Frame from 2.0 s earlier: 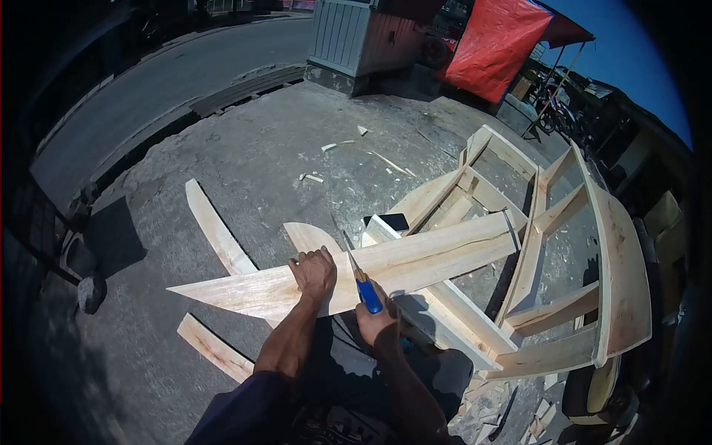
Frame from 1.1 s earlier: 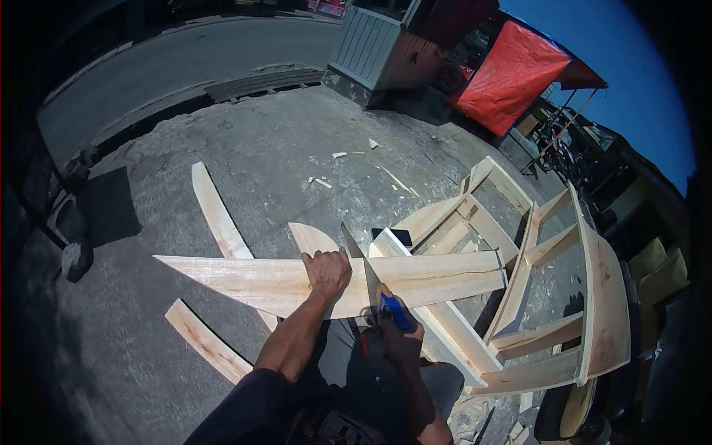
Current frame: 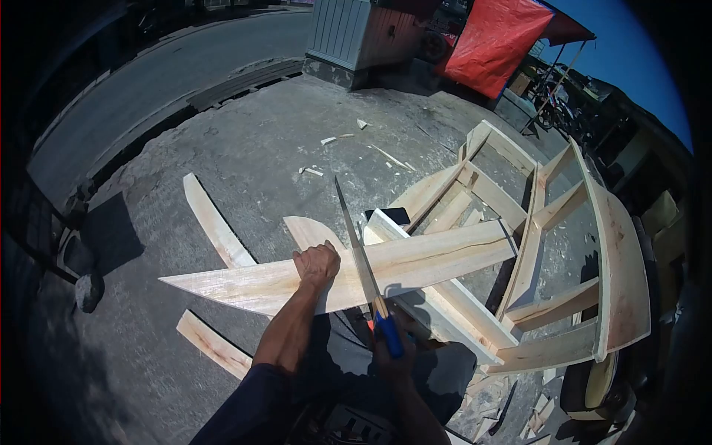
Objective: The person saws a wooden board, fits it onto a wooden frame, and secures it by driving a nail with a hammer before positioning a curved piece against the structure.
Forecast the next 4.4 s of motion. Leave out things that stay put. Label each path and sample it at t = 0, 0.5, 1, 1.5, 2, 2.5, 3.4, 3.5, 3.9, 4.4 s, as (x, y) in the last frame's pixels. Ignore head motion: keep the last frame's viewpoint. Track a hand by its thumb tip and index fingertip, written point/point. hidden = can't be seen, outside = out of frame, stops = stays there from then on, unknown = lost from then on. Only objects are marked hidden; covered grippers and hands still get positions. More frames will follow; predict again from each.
hand saw with blue handle: (366, 273) (381, 320) (365, 303) (371, 277) (391, 346) (369, 303) (372, 289) (371, 285) (384, 353) (380, 256)
tapered pointed wooden board: (280, 286) (279, 291) (273, 288) (284, 289) (280, 287) (280, 286) (282, 286) (280, 287) (282, 286) (266, 288)
left hand: (327, 244)/(322, 257) (331, 249)/(325, 260) (321, 248)/(323, 260) (330, 247)/(327, 254) (326, 244)/(325, 256) (324, 248)/(324, 258) (356, 301)/(333, 253) (350, 312)/(333, 259) (338, 309)/(334, 260) (332, 283)/(344, 260)
right hand: (381, 334)/(390, 311) (394, 375)/(408, 348) (390, 366)/(398, 339) (386, 315)/(393, 291) (408, 408)/(423, 379) (382, 359)/(392, 334) (387, 359)/(401, 331) (385, 361)/(396, 335) (403, 433)/(418, 407) (396, 338)/(415, 300)

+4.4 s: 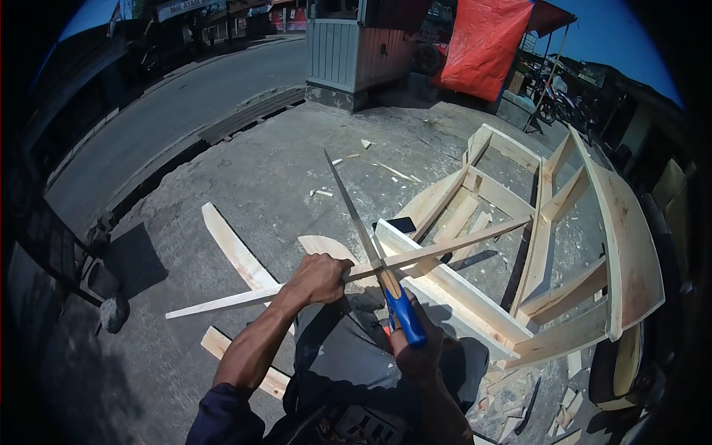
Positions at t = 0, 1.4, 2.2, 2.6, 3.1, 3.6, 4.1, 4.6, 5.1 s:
hand saw with blue handle: (373, 254) (370, 315) (352, 281) (358, 288) (365, 321) (513, 396) (514, 378) (509, 425) outside
tapered pointed wooden board: (278, 291) (283, 319) (281, 318) (287, 314) (285, 317) (288, 312) (298, 284) (319, 311) (319, 306)
left hand: (336, 284)/(346, 264) (337, 264)/(323, 275) (334, 259)/(322, 277) (332, 256)/(326, 274) (330, 261)/(323, 277) (351, 261)/(333, 273) (334, 220)/(325, 242) (348, 280)/(336, 291) (355, 287)/(349, 293)
right hand: (395, 327)/(408, 291) (392, 379)/(401, 352) (369, 334)/(376, 307) (377, 339)/(382, 311) (387, 381)/(398, 348) (487, 426)/(513, 410) outside/(502, 435) outside outside

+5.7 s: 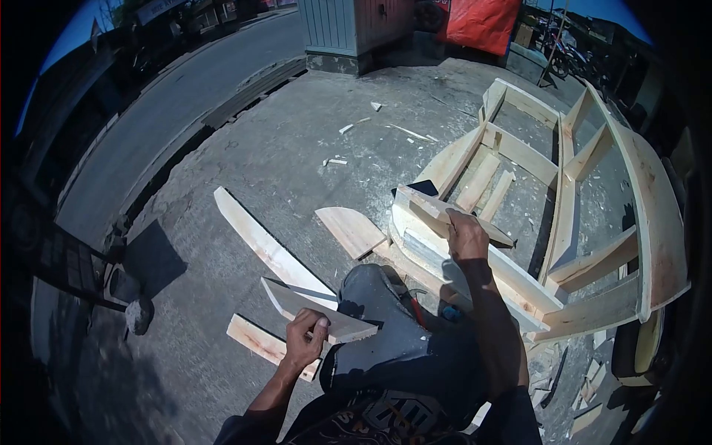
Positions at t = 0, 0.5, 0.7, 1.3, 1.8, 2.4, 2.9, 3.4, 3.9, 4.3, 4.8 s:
tapered pointed wooden board: (317, 315) (323, 330) (328, 331) (383, 312) (526, 291) (507, 292) (532, 268) (535, 261) (531, 257) (531, 257) (521, 255)
rectangular wooden board offcut: (454, 219) (598, 294) (592, 393) outside stops
left hand: (328, 320)/(328, 326) (334, 317)/(324, 307) (333, 307)/(330, 303) (409, 287)/(395, 286) (451, 253)/(451, 230) (432, 251)/(432, 240) (440, 224)/(441, 214) (449, 224)/(454, 212) stops
right hand: (450, 227)/(451, 205) (644, 380)/(651, 372) unknown

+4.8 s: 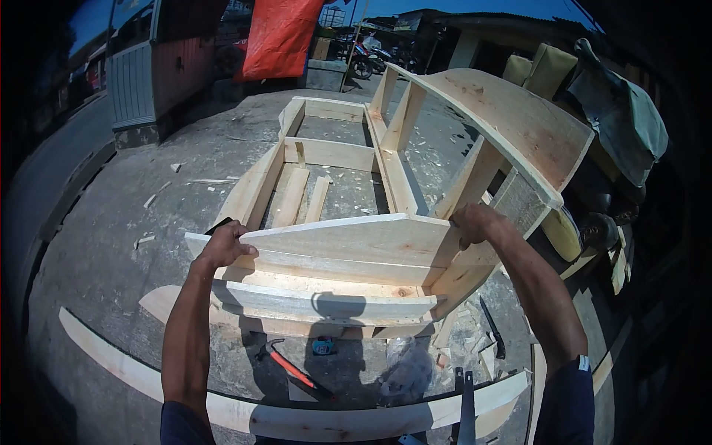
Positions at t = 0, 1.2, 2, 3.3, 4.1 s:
tapered pointed wooden board: (356, 241) (326, 242) (325, 242) (329, 288) (363, 286)
left hand: (254, 251)/(249, 236) (234, 251)/(231, 237) (234, 250)/(233, 234) (218, 288)/(222, 271) (238, 300)/(240, 275)
right hand: (465, 237)/(451, 219) (394, 202)/(414, 217) (394, 201)/(413, 216) (440, 284)/(434, 245) (460, 439)/(462, 401)

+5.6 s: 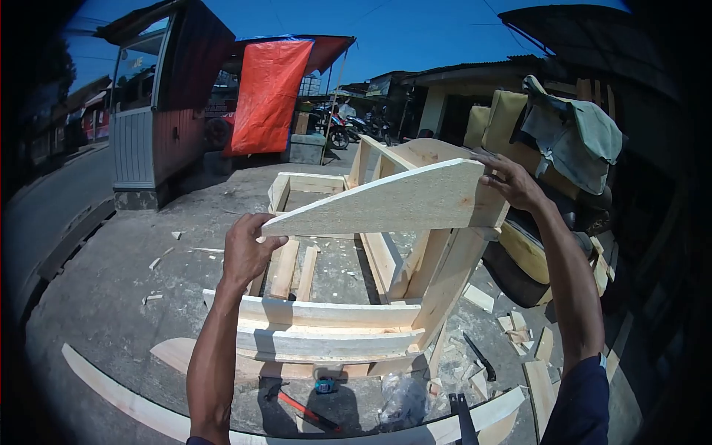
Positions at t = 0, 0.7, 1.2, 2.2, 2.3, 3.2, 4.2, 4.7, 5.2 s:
tapered pointed wooden board: (395, 202) (420, 195) (421, 194) (430, 193) stops
left hand: (282, 241)/(273, 218) (281, 232)/(271, 198) (283, 232)/(276, 199) (290, 229)/(285, 205) (289, 232)/(282, 208) (285, 230)/(279, 214) stops
right hand: (479, 175)/(469, 151) (488, 177)/(481, 152) (513, 191)/(523, 187) (508, 206)/(506, 204) stops

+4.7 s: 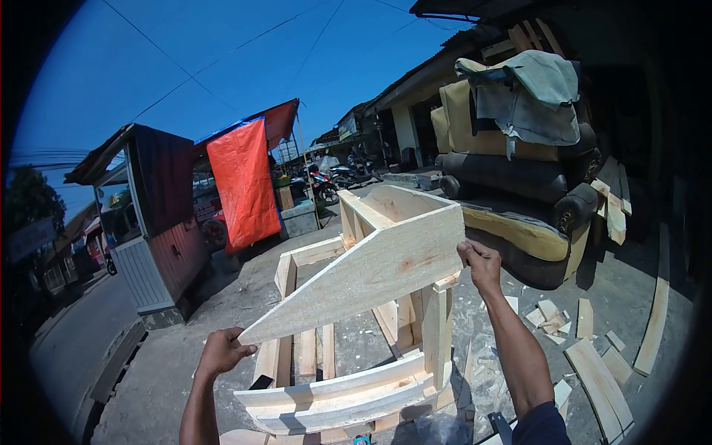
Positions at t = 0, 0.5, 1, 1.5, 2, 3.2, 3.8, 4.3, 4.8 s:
tapered pointed wooden board: (369, 273) (369, 272) (370, 272) (371, 272) (372, 272) (374, 270) (342, 393) (342, 416) (345, 414)
left hand: (256, 349)/(248, 337) (256, 350)/(247, 338) (256, 350)/(247, 338) (254, 353)/(245, 342) (255, 354)/(245, 342) (254, 354)/(243, 343) outside outside outside
right hand: (460, 242)/(462, 237) (460, 242)/(463, 238) (460, 242)/(462, 238) (460, 242)/(463, 237) (461, 245)/(463, 241) (460, 246)/(462, 243) (430, 367)/(430, 356) outside outside

